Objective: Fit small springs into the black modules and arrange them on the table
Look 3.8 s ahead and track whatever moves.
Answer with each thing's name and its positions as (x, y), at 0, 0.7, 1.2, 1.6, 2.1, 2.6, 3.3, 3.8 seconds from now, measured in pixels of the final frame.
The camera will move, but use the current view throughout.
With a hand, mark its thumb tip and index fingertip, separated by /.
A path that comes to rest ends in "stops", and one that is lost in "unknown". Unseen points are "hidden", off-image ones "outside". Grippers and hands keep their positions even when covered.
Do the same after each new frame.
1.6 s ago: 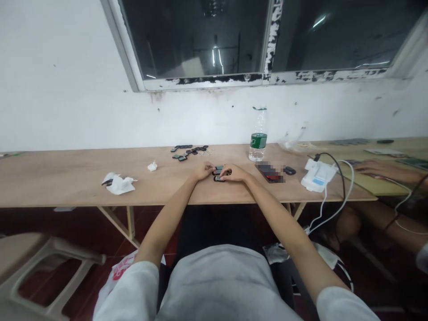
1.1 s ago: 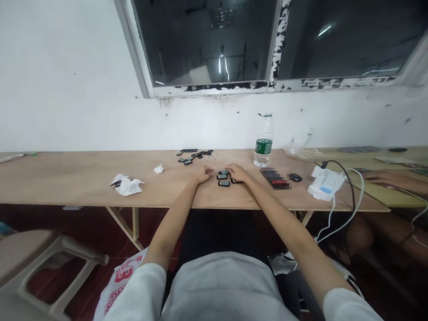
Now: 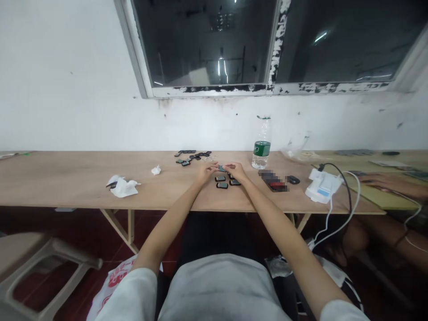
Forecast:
small black module with gray-green face: (221, 168) (221, 170) (232, 172) stops
left hand: (219, 168)/(219, 168) (220, 173)/(219, 169) (219, 173)/(219, 174) (225, 185)/(226, 174) (225, 183)/(224, 179) (226, 184)/(224, 179) (214, 167)/(213, 169) (213, 168)/(212, 170)
right hand: (221, 166)/(224, 167) (220, 170)/(222, 170) (232, 166)/(230, 169) (236, 168)/(233, 170) (233, 173)/(234, 174) (234, 182)/(231, 176) (238, 171)/(235, 171) (239, 172)/(237, 173)

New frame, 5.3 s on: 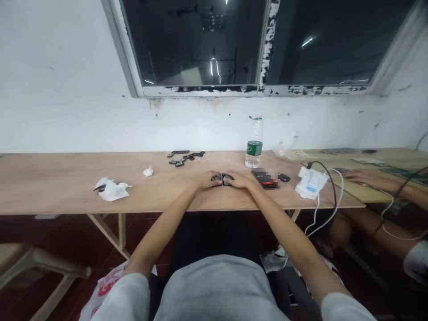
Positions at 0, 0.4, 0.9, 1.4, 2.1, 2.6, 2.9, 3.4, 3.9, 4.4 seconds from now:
small black module with gray-green face: (217, 175) (218, 182) stops
small black module with gray-green face: (217, 178) (217, 188) stops
small black module with gray-green face: (217, 183) (217, 194) stops
small black module with gray-green face: (227, 175) (226, 182) stops
small black module with gray-green face: (227, 178) (227, 188) stops
small black module with gray-green face: (228, 183) (228, 194) (229, 193) (229, 194) (230, 196) stops
left hand: (222, 183)/(222, 177) (221, 192)/(222, 188) (221, 189)/(222, 187) (221, 189)/(221, 188) (227, 209)/(233, 200) (214, 283)/(239, 250) outside (220, 193)/(220, 187) (221, 198)/(222, 200) (217, 191)/(221, 184)
right hand: (223, 181)/(221, 176) (224, 189)/(221, 183) (226, 183)/(223, 179) (226, 185)/(222, 182) (245, 191)/(237, 176) (303, 259)/(278, 214) (291, 263)/(261, 221) (235, 192)/(234, 194) (236, 203)/(233, 203) (235, 205)/(231, 195)

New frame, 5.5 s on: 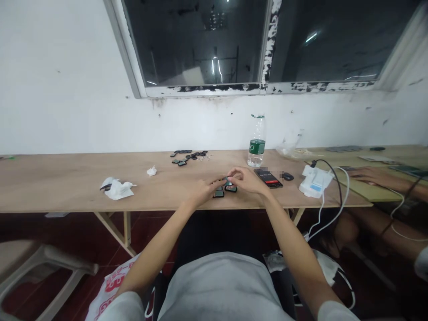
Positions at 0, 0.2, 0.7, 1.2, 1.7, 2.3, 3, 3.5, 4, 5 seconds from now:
small black module with gray-green face: (226, 178) (226, 177) (226, 178) (223, 179) (233, 195) stops
left hand: (214, 186)/(228, 180) (211, 185)/(228, 177) (211, 182)/(224, 176) (211, 179)/(216, 175) (205, 185)/(209, 184) (209, 184)/(210, 184) (210, 187)/(209, 186) (209, 182)/(209, 183) (217, 181)/(217, 181) (237, 200)/(237, 201)
right hand: (225, 180)/(228, 178) (227, 176)/(229, 175) (224, 177)/(226, 174) (224, 178)/(226, 175) (233, 196)/(235, 190) (232, 194)/(236, 190) (230, 187)/(232, 189) (236, 190)/(238, 190) stops

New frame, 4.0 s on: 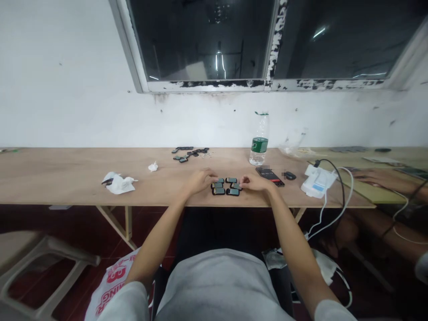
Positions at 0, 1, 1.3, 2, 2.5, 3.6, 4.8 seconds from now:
small black module with gray-green face: (235, 186) (235, 182) (235, 181) (230, 173) (229, 172) (241, 187) (233, 188)
left hand: (218, 178)/(218, 178) (238, 198)/(238, 199) (235, 195)/(237, 196) (221, 177)/(229, 174) (216, 177)/(227, 172) (204, 172)/(204, 175) (208, 185)/(211, 178)
right hand: (238, 188)/(241, 187) (236, 190)/(240, 187) (237, 181)/(238, 179) (227, 175)/(225, 172) (228, 172)/(227, 169) (242, 186)/(242, 184) (233, 196)/(229, 189)

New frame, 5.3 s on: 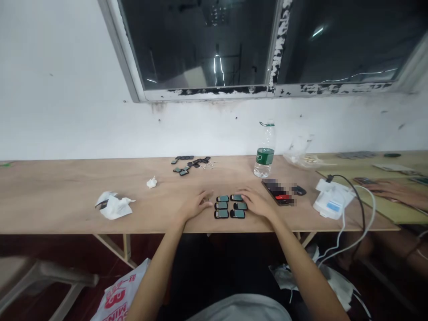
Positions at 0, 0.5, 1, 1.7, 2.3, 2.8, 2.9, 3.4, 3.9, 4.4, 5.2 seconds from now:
small black module with gray-green face: (236, 198) (242, 195) (247, 193) (235, 195) (234, 196) (233, 196) (233, 197) (240, 194) (237, 197) stops
left hand: (212, 202)/(214, 191) (213, 201)/(214, 192) (213, 201)/(214, 192) (221, 197)/(228, 192) (216, 197)/(229, 193) (221, 198)/(230, 193) (223, 199)/(230, 194) (207, 190)/(209, 193) (206, 203)/(205, 200) (209, 203)/(208, 197) (221, 211)/(222, 209)
right hand: (242, 195)/(233, 194) (244, 195)/(242, 196) (246, 195)/(244, 194) (232, 195)/(231, 195) (231, 198)/(229, 195) (229, 197)/(230, 197) (229, 198)/(230, 198) (241, 193)/(241, 191) (241, 195)/(237, 194) (225, 218)/(223, 216) (226, 215)/(221, 211)

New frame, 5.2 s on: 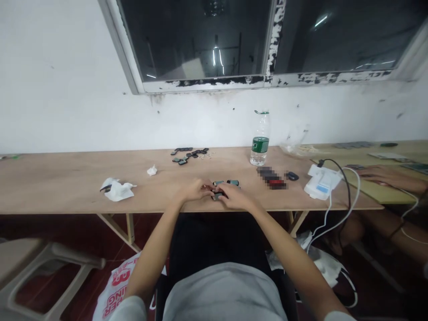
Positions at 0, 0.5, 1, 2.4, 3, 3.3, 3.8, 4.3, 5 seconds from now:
small black module with gray-green face: (217, 189) (217, 189) (217, 189) (217, 189) (217, 189) (217, 189) (217, 189) (218, 185) (221, 181)
small black module with gray-green face: (217, 195) (219, 187) (222, 181) (217, 196) stops
left hand: (215, 193)/(217, 192) (214, 185)/(221, 183) (206, 182)/(222, 180) (194, 186)/(199, 181) (199, 189)/(202, 184) (201, 189)/(202, 184) (208, 186)/(209, 184) (212, 183)/(217, 182) (208, 182)/(220, 181)
right hand: (220, 197)/(215, 194) (220, 187)/(220, 183) (221, 182)/(223, 179) (219, 196)/(217, 194) (221, 190)/(218, 191) (222, 190)/(221, 192) (221, 190)/(216, 187) (219, 186)/(215, 181) (221, 180)/(219, 178)

